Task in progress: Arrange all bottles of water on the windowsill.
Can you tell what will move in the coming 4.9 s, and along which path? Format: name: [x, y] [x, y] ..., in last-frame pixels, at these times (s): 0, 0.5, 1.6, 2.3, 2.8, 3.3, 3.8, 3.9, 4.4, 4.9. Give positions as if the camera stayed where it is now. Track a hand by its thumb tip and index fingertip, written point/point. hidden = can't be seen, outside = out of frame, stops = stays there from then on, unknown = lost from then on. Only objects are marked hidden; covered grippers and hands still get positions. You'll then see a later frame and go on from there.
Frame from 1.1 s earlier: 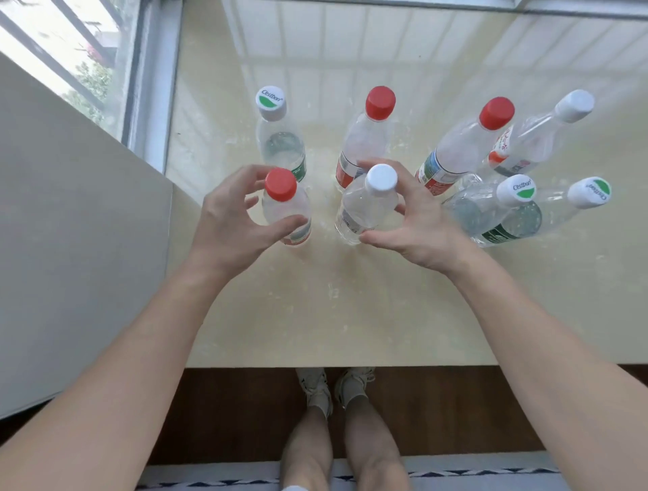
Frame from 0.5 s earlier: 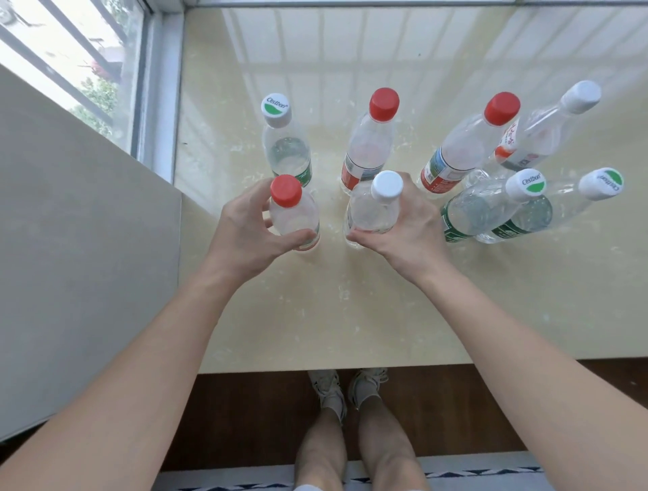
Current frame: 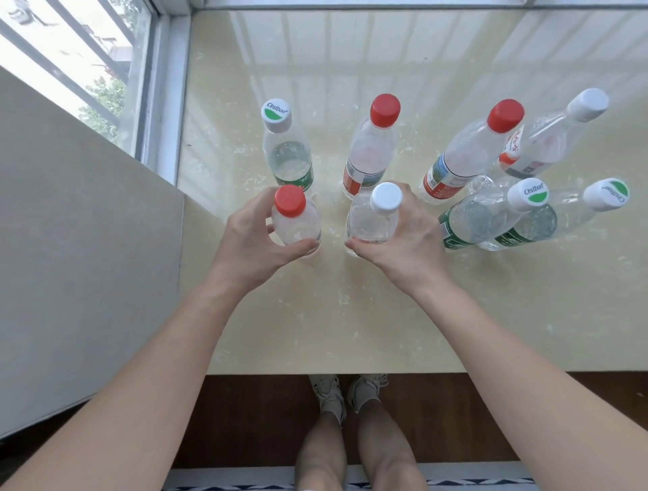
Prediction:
red-cap bottle with red and white label: [370, 151] [370, 151] [368, 145] [365, 150] [360, 149] [363, 148] [383, 136] [388, 134] [414, 118] [414, 118]
left hand: [318, 243]/[301, 197] [268, 245]/[245, 184] [299, 156]/[290, 113] [306, 152]/[295, 121] [299, 150]/[289, 116] [305, 154]/[285, 100] [512, 85]/[511, 10] [536, 109]/[536, 39] [521, 150]/[502, 102] [508, 145]/[492, 107]
right hand: [347, 240]/[377, 192] [423, 238]/[428, 163] [349, 153]/[372, 110] [357, 160]/[362, 127] [356, 163]/[356, 126] [352, 163]/[368, 97] outside outside [552, 150]/[561, 104] [537, 154]/[536, 99]

